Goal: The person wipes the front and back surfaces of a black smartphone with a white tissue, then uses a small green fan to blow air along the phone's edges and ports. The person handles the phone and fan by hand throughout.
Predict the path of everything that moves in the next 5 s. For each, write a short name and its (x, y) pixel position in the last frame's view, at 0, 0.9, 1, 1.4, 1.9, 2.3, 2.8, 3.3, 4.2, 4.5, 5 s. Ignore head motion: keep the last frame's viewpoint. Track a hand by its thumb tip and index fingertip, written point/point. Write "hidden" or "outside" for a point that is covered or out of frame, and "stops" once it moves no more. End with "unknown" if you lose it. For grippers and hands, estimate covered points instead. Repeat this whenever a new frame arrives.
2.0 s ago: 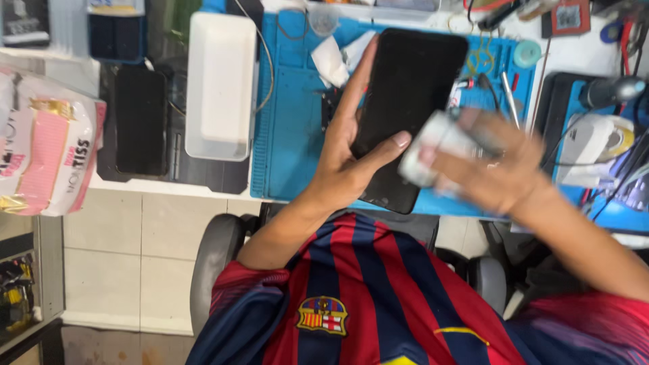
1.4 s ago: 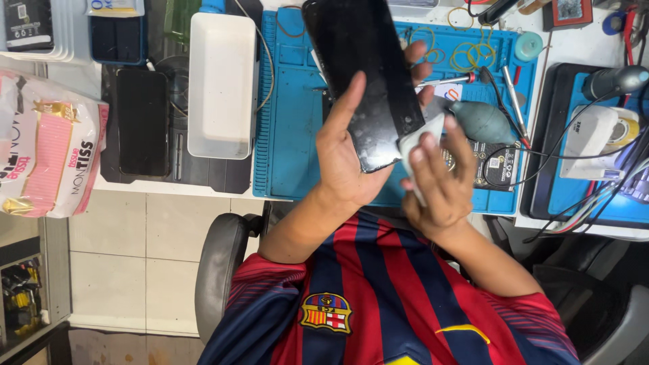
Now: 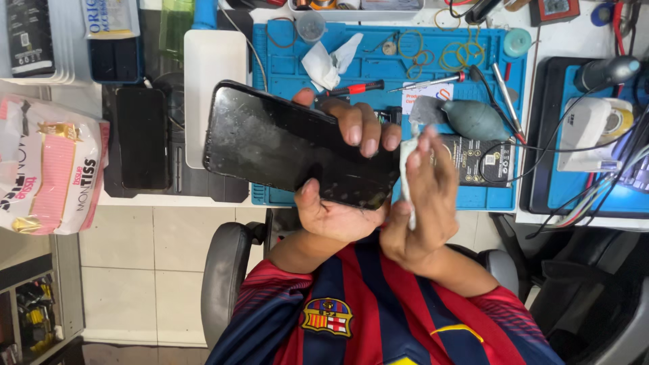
black smartphone: (302, 145) (295, 146) (296, 142) (306, 130) (298, 131) (304, 127) (330, 116) (349, 123) (399, 165) (404, 168) (380, 173)
folded white tissue: (408, 177) (393, 197) (388, 202) (435, 149) (440, 171) (435, 196) (408, 197) (403, 193) (444, 157) (460, 161) (428, 172)
left hand: (303, 190)/(305, 106) (286, 185)/(302, 109) (279, 180)/(299, 109) (281, 160)/(310, 92) (278, 171)/(310, 97) (307, 154)/(337, 88) (355, 140)/(288, 98) (369, 136)/(291, 81) (406, 182)/(357, 109) (406, 191)/(373, 116) (380, 193)/(389, 123)
right hand: (407, 201)/(413, 163) (395, 207)/(391, 172) (388, 205)/(384, 171) (469, 167)/(433, 124) (475, 188)/(433, 146) (425, 199)/(436, 168) (403, 196)/(405, 176) (400, 194)/(400, 160) (435, 178)/(452, 129) (456, 189)/(468, 141) (406, 191)/(423, 143)

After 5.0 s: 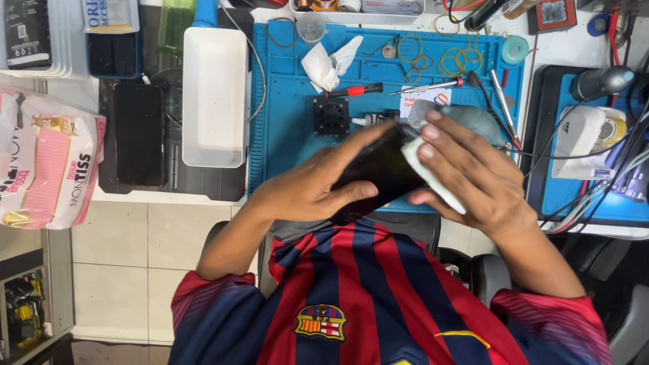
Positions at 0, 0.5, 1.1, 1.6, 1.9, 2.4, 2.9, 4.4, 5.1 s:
black smartphone: (380, 172) (367, 181) (375, 182) (366, 177) (367, 179) (373, 177) (377, 188) (379, 193) (380, 195)
folded white tissue: (428, 172) (421, 191) (418, 187) (418, 201) (421, 201) (433, 211) (432, 225) (432, 232) (434, 237)
left hand: (379, 192)/(390, 122) (378, 196)/(389, 146) (384, 199)/(396, 149) (377, 192)/(388, 141) (377, 194)/(390, 142) (374, 193)/(384, 144) (388, 204)/(390, 171) (388, 208)/(384, 182) (393, 214)/(387, 184)
right hand: (405, 191)/(424, 142) (404, 205)/(412, 160) (418, 208)/(417, 161) (418, 208)/(411, 167) (420, 212)/(412, 168) (431, 223)/(426, 181) (430, 252)/(427, 206) (433, 262)/(430, 207) (433, 268)/(433, 211)

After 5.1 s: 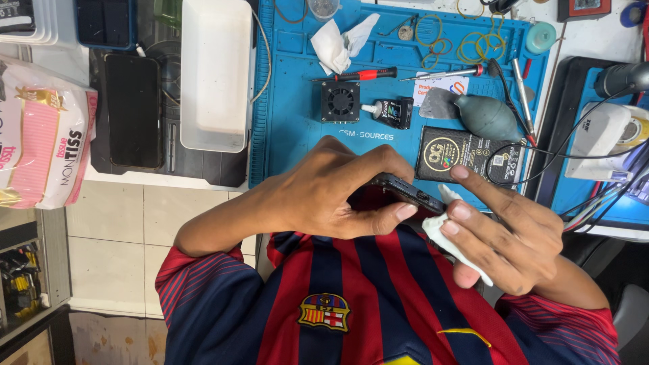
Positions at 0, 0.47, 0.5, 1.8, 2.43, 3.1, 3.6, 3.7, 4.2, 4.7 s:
black smartphone: (396, 194) (382, 190) (380, 188) (390, 172) (383, 176) (393, 175) (388, 183) (392, 171) (390, 191) (412, 188)
folded white tissue: (448, 239) (419, 204) (418, 202) (441, 210) (428, 201) (444, 211) (431, 201) (450, 212) (437, 214) (464, 230)
left hand: (408, 215)/(404, 183) (412, 206)/(414, 156) (411, 205)/(414, 151) (413, 191)/(412, 156) (413, 195)/(415, 149) (419, 194)/(420, 165) (411, 205)/(417, 149) (418, 191)/(418, 161) (420, 210)/(420, 169) (427, 204)/(420, 179)
right hand: (446, 273)/(448, 212) (420, 233)/(418, 171) (420, 232)/(417, 169) (435, 223)/(426, 170) (433, 230)/(424, 171) (435, 226)/(426, 174) (436, 227)/(427, 175) (438, 226)/(429, 174) (436, 235)/(427, 180) (471, 253)/(462, 204)

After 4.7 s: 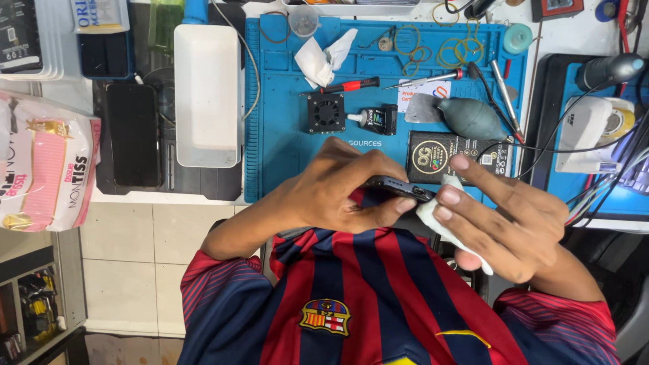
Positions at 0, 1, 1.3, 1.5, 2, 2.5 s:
black smartphone: (393, 191) (381, 195) (387, 203) (378, 198) (374, 163) (361, 163)
folded white tissue: (446, 228) (521, 206) (444, 223) (420, 216) (439, 199) (437, 123)
left hand: (409, 205)/(400, 182) (387, 205)/(373, 178) (396, 218)/(383, 190) (398, 219)/(389, 184) (395, 176)/(384, 150) (388, 158)/(375, 78)
right hand: (453, 250)/(444, 203) (520, 215)/(560, 193) (435, 261)/(451, 208) (402, 236)/(412, 190) (415, 224)/(416, 155) (393, 126)/(402, 88)

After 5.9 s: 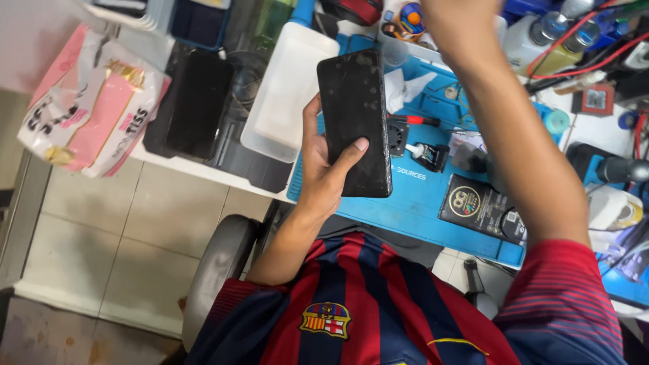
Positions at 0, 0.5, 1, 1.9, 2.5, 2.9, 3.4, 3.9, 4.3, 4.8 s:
black smartphone: (355, 122) (336, 133) (345, 123) (453, 135) (445, 137) (465, 138) (462, 139) (452, 140) (454, 135) (432, 114)
folded white tissue: hidden hidden hidden (441, 193) (428, 214) (448, 198) (460, 180) (493, 130) (476, 158) (533, 154)
left hand: (367, 142)/(330, 87) (348, 146)/(308, 100) (356, 145)/(315, 87) (439, 155)/(433, 91) (437, 155)/(435, 92) (449, 162)/(445, 94) (444, 162)/(443, 97) (442, 158)/(434, 92) (445, 151)/(432, 84) (440, 122)/(389, 57)

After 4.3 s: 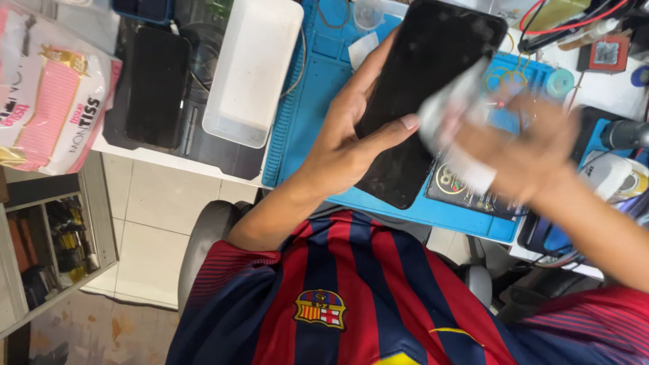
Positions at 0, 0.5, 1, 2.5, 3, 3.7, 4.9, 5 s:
black smartphone: (424, 101) (386, 78) (357, 67) (380, 98) (399, 114) (426, 164) (420, 180) (415, 177)
folded white tissue: (456, 127) (522, 119) (447, 141) (414, 166) (426, 161) (483, 142) (511, 145) (507, 155)
left hand: (414, 121)/(394, 40) (395, 88)/(328, 9) (397, 92)/(290, 34) (400, 135)/(313, 59) (411, 151)/(351, 73) (430, 189)/(391, 110) (417, 186)/(404, 134) (418, 179)/(405, 136)
right hand: (457, 140)/(444, 129) (525, 143)/(511, 109) (431, 173)/(453, 130) (377, 240)/(432, 140) (392, 232)/(453, 126) (422, 231)/(503, 128) (500, 171)/(505, 120) (480, 166)/(489, 125)

